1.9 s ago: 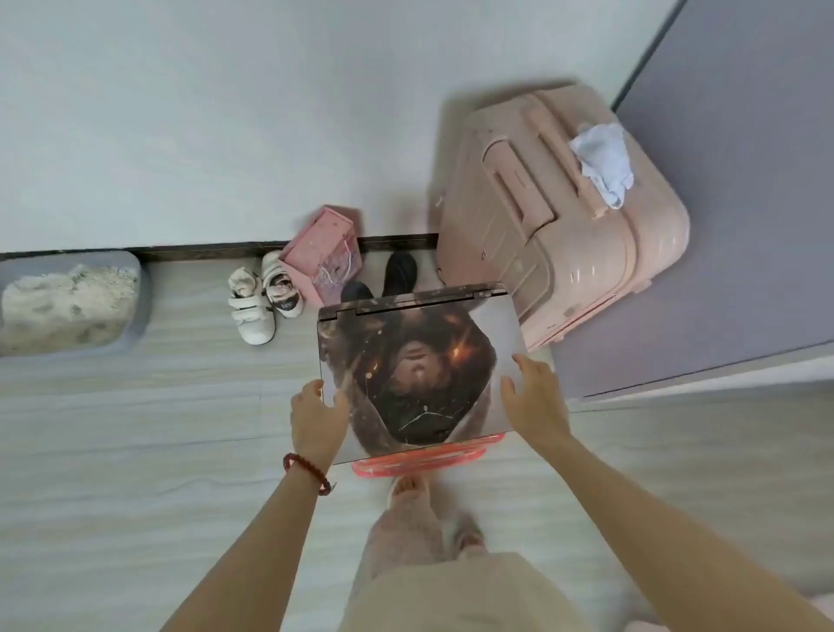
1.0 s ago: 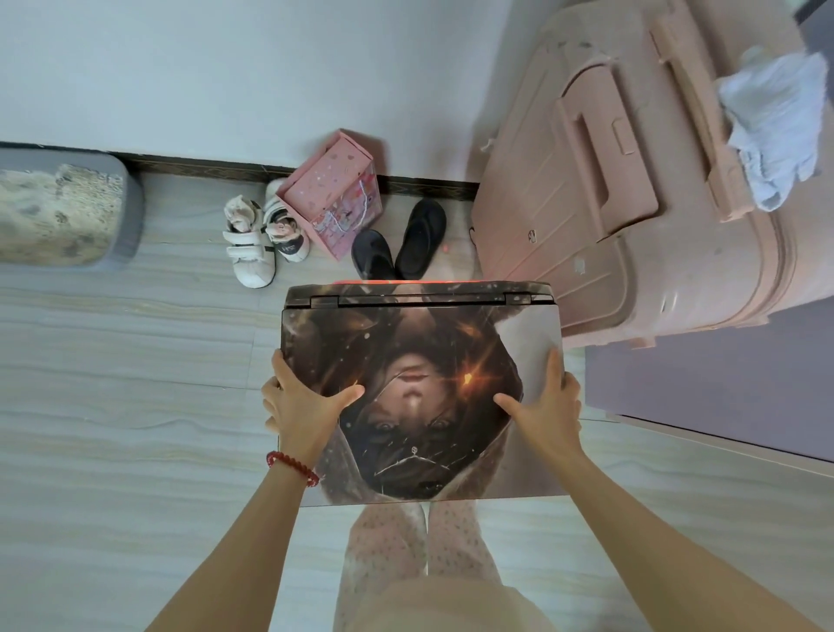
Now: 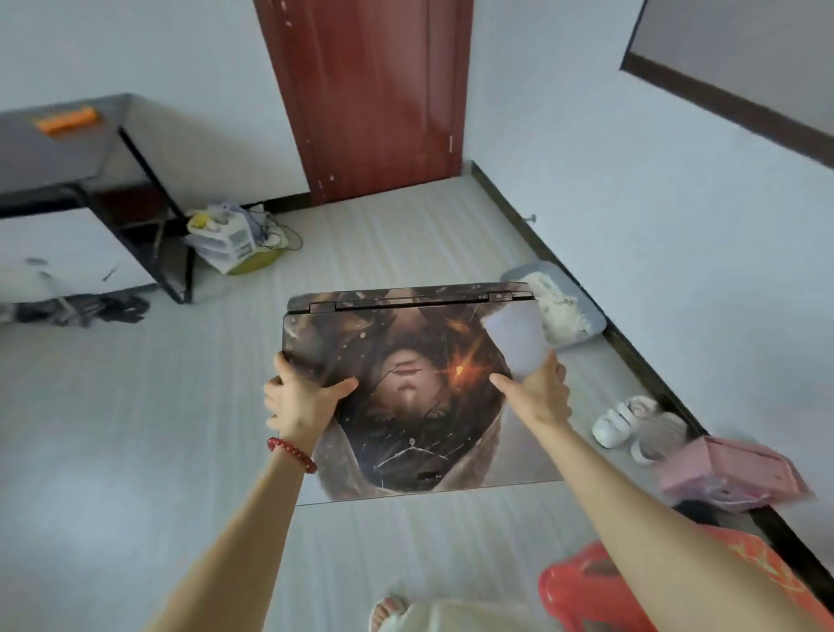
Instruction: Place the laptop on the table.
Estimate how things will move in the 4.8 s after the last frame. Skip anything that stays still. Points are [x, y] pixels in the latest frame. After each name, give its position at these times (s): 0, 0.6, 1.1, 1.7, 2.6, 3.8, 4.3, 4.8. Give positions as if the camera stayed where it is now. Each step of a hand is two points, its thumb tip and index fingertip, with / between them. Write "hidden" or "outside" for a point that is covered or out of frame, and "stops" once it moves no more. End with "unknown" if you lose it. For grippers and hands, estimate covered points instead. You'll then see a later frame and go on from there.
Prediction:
laptop with printed portrait lid: [417, 388] [112, 296] outside outside outside outside stops
left hand: [356, 378]/[289, 358] [27, 301]/outside outside outside outside outside outside outside
right hand: [491, 373]/[547, 349] [155, 246]/[199, 213] [12, 193]/[53, 167] outside outside outside outside outside

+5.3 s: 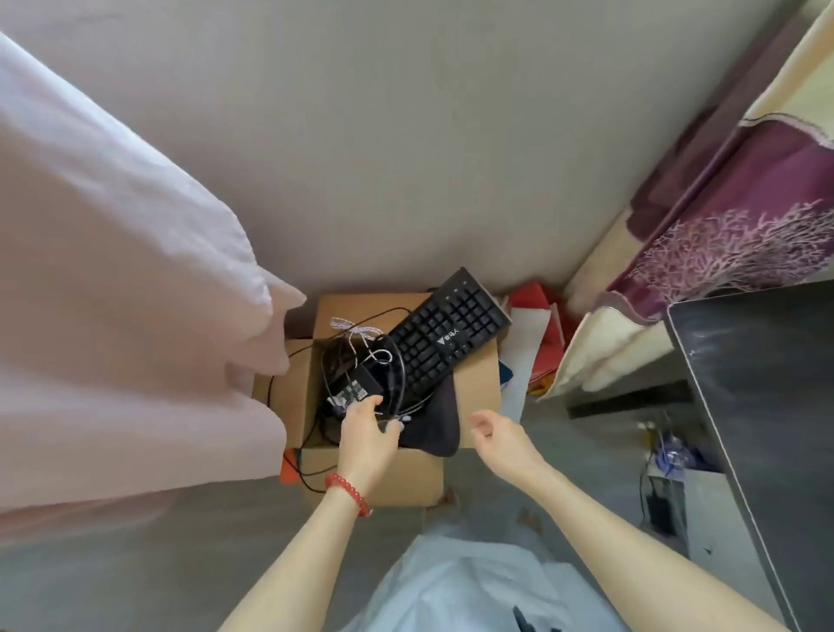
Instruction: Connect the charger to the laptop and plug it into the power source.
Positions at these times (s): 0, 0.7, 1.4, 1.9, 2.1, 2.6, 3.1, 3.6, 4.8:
black laptop charger with cables: [354, 388] [354, 389] [399, 366] [378, 358] [363, 356] [366, 344] [399, 334] [465, 312] hidden
left hand: [395, 417]/[377, 393] [353, 400]/[351, 405] [379, 317]/[375, 285] [338, 228]/[358, 184] [319, 199]/[338, 168] [321, 175]/[336, 169] [432, 308]/[372, 221] [517, 162]/[516, 204] unknown
right hand: [475, 425]/[467, 412] [419, 376]/[419, 364] [405, 323]/[440, 210] [367, 252]/[351, 186] [357, 237]/[355, 256] [428, 124]/[423, 158] [476, 50]/[460, 90] outside unknown

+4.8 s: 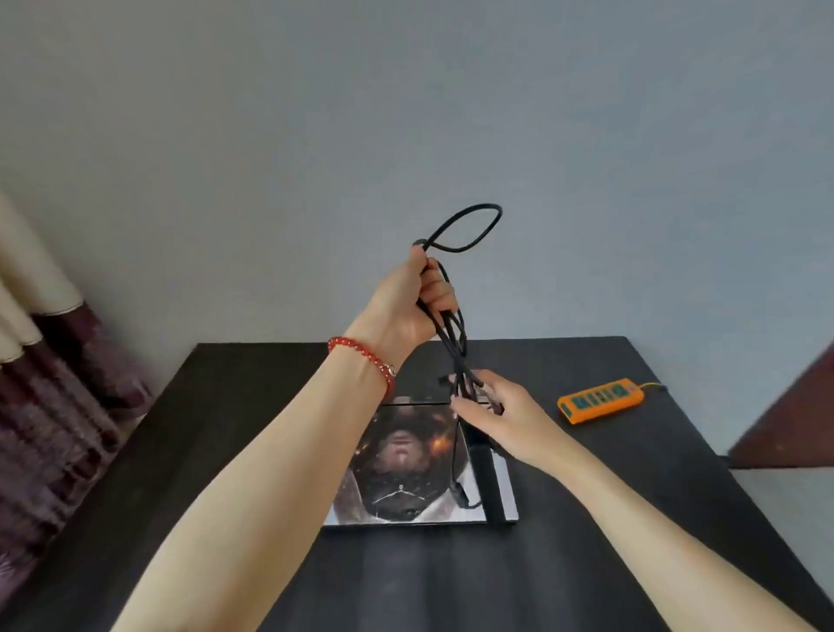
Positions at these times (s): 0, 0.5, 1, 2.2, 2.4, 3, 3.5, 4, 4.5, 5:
black laptop charger with cables: [480, 450] [603, 474] [625, 504] [635, 532] [635, 528] [622, 528] [621, 526] [615, 540] [616, 537] [622, 518]
left hand: [419, 247]/[430, 268] [544, 292]/[558, 301] [595, 467]/[588, 463] [525, 457]/[521, 464] [519, 430]/[518, 442] [548, 440]/[548, 446] [585, 457]/[576, 441] [622, 475]/[613, 460] [609, 427]/[607, 431] [580, 435]/[584, 436]
right hand: [451, 397]/[441, 379] [609, 382]/[604, 401] [684, 447]/[670, 447] [675, 499]/[685, 482] [691, 504]/[698, 498] [698, 517]/[691, 503] [712, 495]/[708, 482] [693, 498]/[691, 483] [665, 467]/[664, 469] [655, 407]/[646, 404]

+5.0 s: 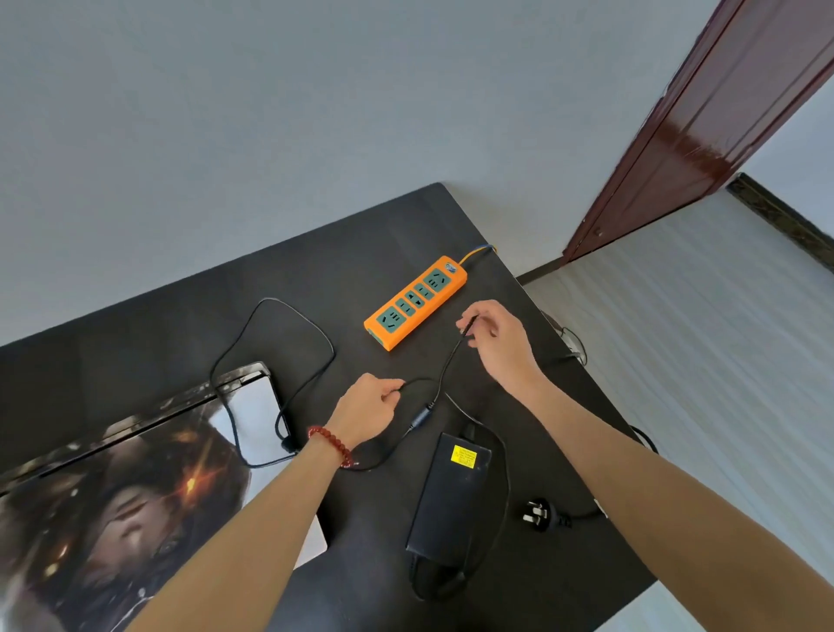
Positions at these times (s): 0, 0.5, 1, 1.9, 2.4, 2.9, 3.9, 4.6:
black laptop charger with cables: [450, 499] [408, 527] [339, 491] [384, 437] [333, 340] [339, 347] [343, 353] [369, 353]
left hand: [391, 386]/[401, 374] [187, 379]/[183, 334] [105, 390]/[110, 387] [153, 343]/[164, 329] [172, 419]/[161, 411] [157, 415]/[153, 414] [142, 412]/[149, 419] [165, 401]/[171, 407]
right hand: [473, 321]/[461, 321] [264, 349]/[241, 371] [125, 358]/[131, 358] [224, 293]/[223, 292] [199, 361]/[198, 371] [193, 376]/[171, 373] [166, 376]/[162, 383] [190, 368]/[191, 371]

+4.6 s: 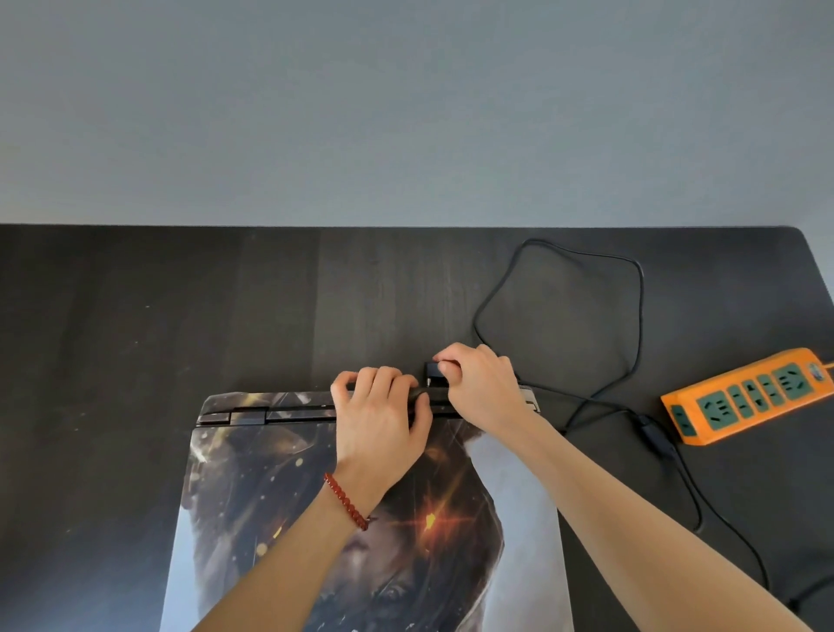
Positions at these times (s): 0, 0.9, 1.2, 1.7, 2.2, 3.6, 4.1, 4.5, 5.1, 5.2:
black laptop charger with cables: [645, 427] [642, 429] outside outside outside [714, 273] [711, 269] [727, 271] stops
left hand: [418, 392]/[410, 394] [394, 392]/[392, 404] [402, 410]/[398, 401] outside outside/[769, 604] [702, 298]/[754, 239] [750, 373]/[701, 321] [688, 385]/[640, 365] [663, 362]/[655, 333] [666, 386]/[661, 354]
right hand: [447, 357]/[435, 354] [442, 395]/[424, 387] [543, 473]/[524, 424] outside outside [824, 371]/outside [777, 367]/[779, 342] [786, 391]/[757, 381] [776, 396]/[756, 382] [779, 393]/[757, 379]

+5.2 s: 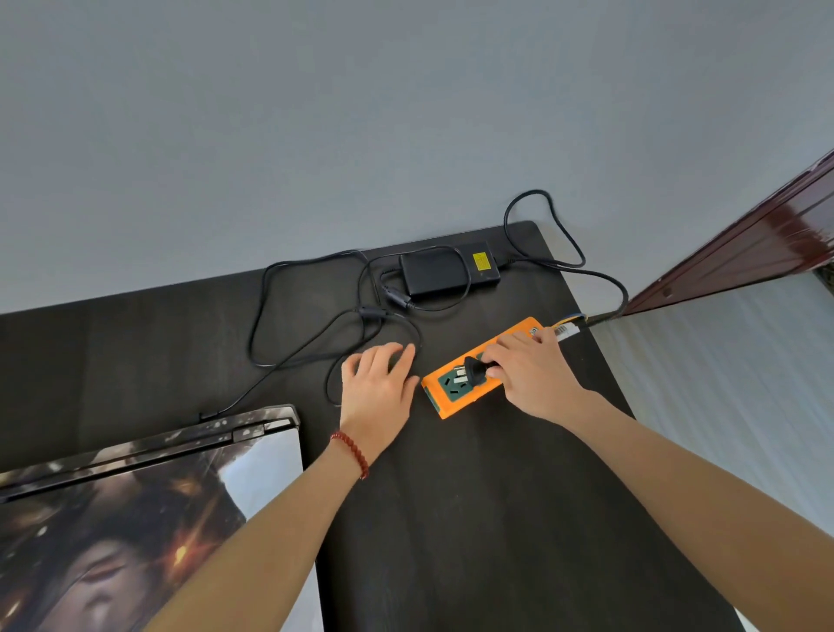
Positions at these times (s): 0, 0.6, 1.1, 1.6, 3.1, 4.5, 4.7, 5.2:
left hand: [411, 376]/[406, 349] [434, 416]/[429, 387] [437, 415]/[430, 385] [437, 413]/[430, 386] [436, 417]/[431, 391] [427, 391]/[423, 362] [453, 414]/[446, 379] [452, 403]/[442, 374]
right hand: [488, 361]/[481, 353] [495, 360]/[486, 360] [493, 348]/[486, 359] [492, 350]/[502, 368] [480, 352]/[488, 358] [478, 376]/[481, 369] [491, 379]/[494, 378] [474, 366]/[481, 370]

